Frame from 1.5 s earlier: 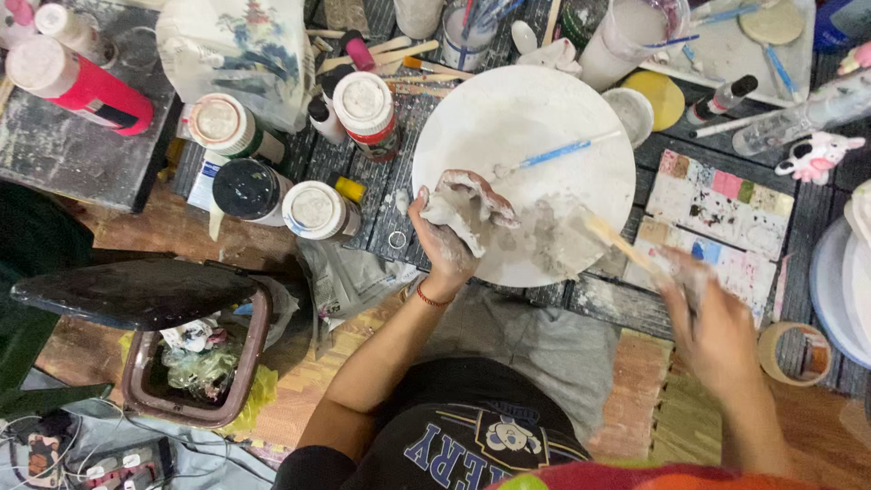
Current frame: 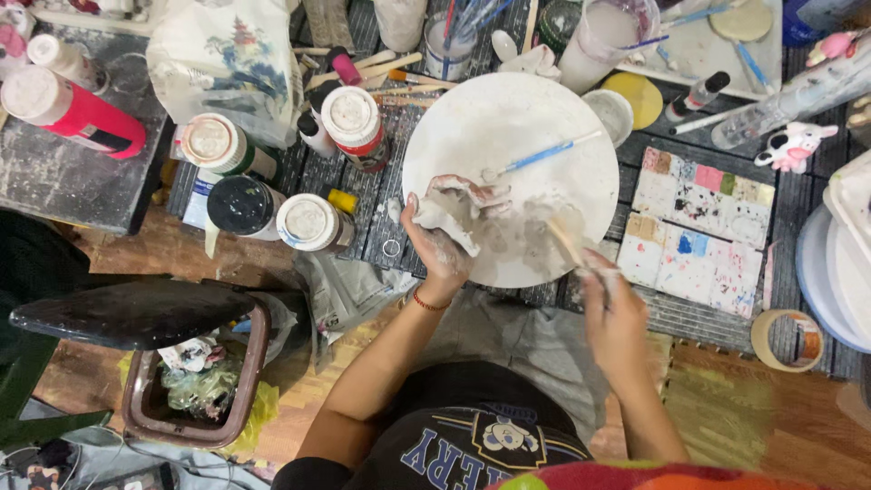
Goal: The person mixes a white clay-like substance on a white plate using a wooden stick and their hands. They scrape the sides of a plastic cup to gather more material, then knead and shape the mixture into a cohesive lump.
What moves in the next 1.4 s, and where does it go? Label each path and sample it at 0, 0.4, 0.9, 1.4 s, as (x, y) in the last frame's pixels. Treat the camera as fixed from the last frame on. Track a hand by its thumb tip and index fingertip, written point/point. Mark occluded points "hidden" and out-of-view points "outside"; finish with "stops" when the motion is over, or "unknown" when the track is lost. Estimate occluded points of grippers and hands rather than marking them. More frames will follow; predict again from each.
flat wooden stick: (572, 248) (572, 295) (551, 226) (530, 267)
left hand: (409, 198)/(446, 179) (401, 190)/(455, 169) (412, 195)/(458, 165) (432, 189)/(469, 157)
right hand: (586, 278)/(586, 255) (588, 342)/(590, 314) (556, 253)/(559, 245) (562, 292)/(550, 274)

